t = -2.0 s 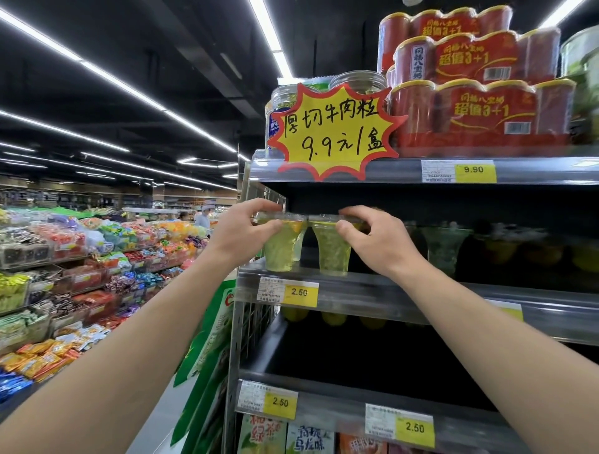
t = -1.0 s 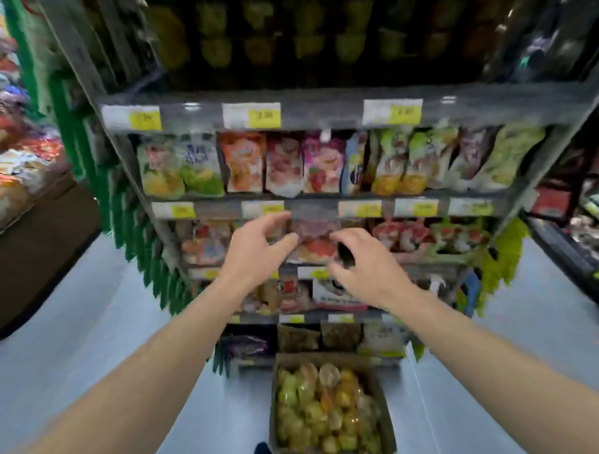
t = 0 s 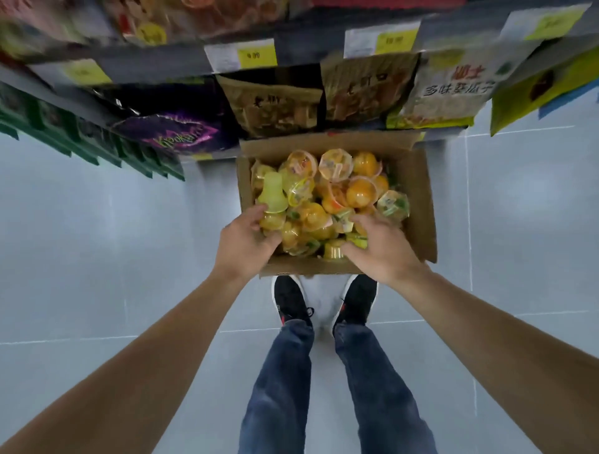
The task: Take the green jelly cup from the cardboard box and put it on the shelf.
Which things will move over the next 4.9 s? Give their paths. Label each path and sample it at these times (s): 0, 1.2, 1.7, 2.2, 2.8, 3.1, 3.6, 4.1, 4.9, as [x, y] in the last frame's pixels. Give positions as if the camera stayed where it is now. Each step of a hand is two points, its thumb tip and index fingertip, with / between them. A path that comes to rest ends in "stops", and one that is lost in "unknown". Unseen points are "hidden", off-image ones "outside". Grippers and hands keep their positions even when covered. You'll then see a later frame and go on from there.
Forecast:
tall green jelly cup: [272, 193] [272, 203] [129, 281] hidden hidden hidden hidden hidden hidden
tall green jelly cup: hidden [333, 193] [414, 235] hidden hidden hidden hidden hidden hidden
left hand: [281, 231]/[270, 208] [290, 222]/[263, 195] [173, 419]/[83, 226] unknown
right hand: [342, 242]/[350, 216] [317, 206]/[345, 178] [378, 326]/[481, 164] unknown

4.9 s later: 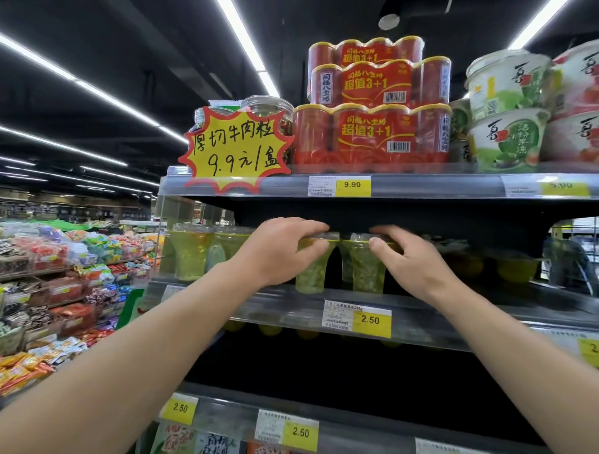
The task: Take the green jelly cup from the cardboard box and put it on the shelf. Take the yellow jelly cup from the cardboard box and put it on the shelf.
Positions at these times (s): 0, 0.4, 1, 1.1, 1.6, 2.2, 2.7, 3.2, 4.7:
left hand: [324, 241]/[325, 224] [316, 241]/[320, 222] [376, 383]/[368, 338] outside/[388, 416] outside outside outside outside outside
right hand: [372, 237]/[368, 228] [362, 236]/[363, 224] [419, 388]/[427, 339] outside/[448, 428] outside unknown

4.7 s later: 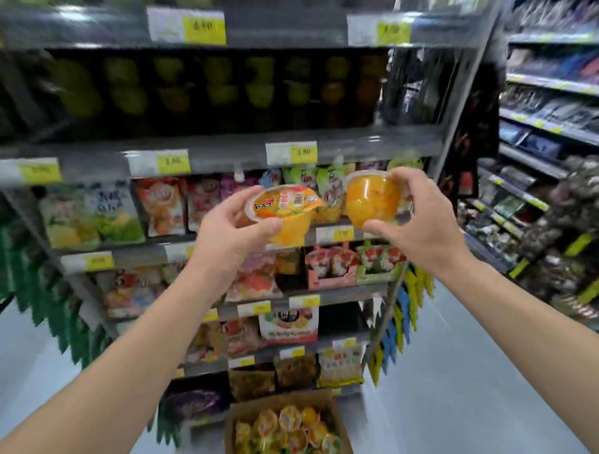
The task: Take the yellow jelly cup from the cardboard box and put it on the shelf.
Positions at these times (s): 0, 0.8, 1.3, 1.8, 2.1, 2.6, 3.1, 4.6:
orange jelly cup with printed lid: [285, 213] outside outside outside outside outside outside outside
orange jelly cup: [372, 198] outside outside outside outside outside outside outside
left hand: [282, 225]/[264, 189] outside outside outside outside outside outside outside
right hand: [361, 226]/[384, 178] outside outside outside outside outside outside outside

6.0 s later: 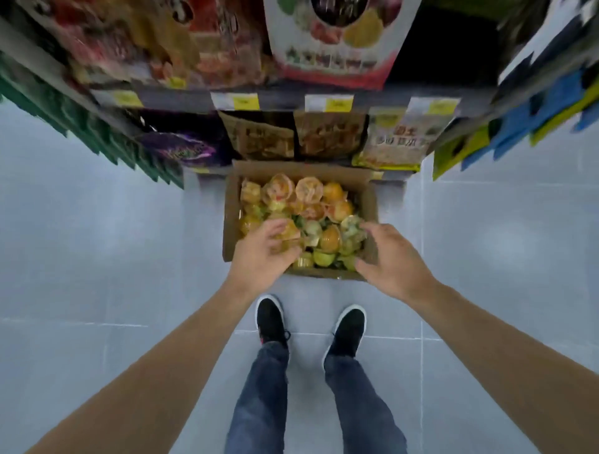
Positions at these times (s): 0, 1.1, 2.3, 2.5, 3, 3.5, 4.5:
left hand: [300, 249]/[290, 221] [287, 240]/[281, 218] unknown
right hand: [354, 259]/[362, 225] [335, 255]/[331, 229] unknown

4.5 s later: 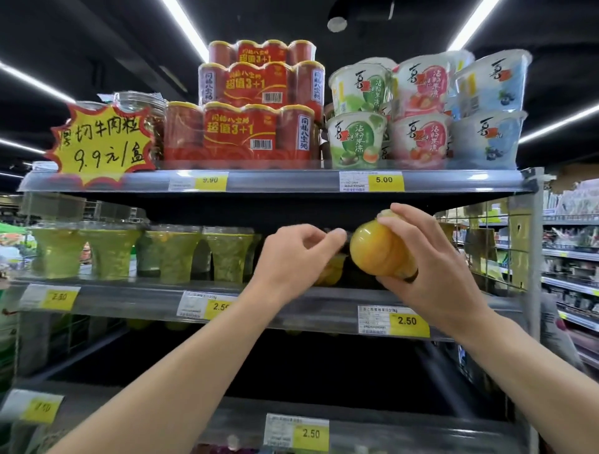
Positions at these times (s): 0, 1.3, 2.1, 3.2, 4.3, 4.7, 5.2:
yellow jelly cup with orange lid: [328, 268] [321, 268] [321, 268] [372, 267] [363, 280] hidden hidden
yellow jelly cup: [381, 248] [344, 234] [320, 236] [374, 237] [367, 242] stops
left hand: [341, 228]/[335, 247] [303, 247]/[292, 222] [312, 233]/[305, 219] [375, 252]/[360, 219] [301, 359]/[298, 317] outside outside
right hand: [376, 277]/[380, 220] [330, 237]/[350, 210] [334, 235]/[335, 218] [386, 253]/[390, 218] [355, 378]/[361, 325] outside outside

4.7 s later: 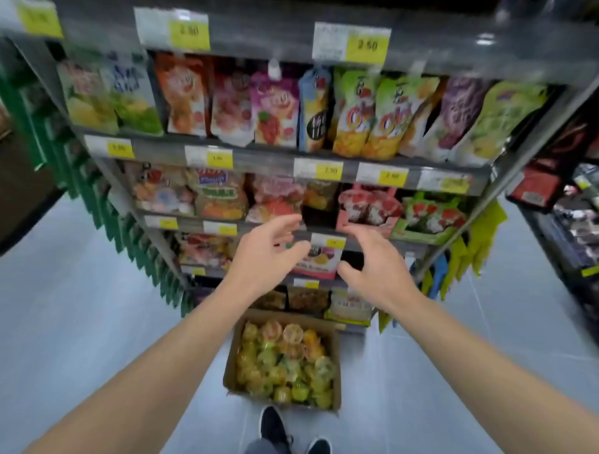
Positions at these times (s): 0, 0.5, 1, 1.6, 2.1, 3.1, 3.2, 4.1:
yellow jelly cup with clear rim: hidden [275, 374] [275, 374] [280, 380] [273, 373] [195, 320] [184, 310] outside
yellow jelly cup with green lid: hidden [289, 371] [289, 371] [290, 375] [295, 376] [303, 289] [314, 267] outside
left hand: [309, 241]/[301, 212] [275, 368]/[270, 350] [263, 384]/[260, 371] [276, 392]/[282, 367] [276, 383]/[271, 361] [203, 332]/[180, 288] [197, 321]/[165, 269] outside
right hand: [336, 257]/[343, 222] [313, 379]/[318, 356] [289, 395]/[294, 379] [284, 390]/[292, 361] [289, 389]/[302, 364] [272, 321]/[318, 259] [277, 306]/[332, 232] unknown

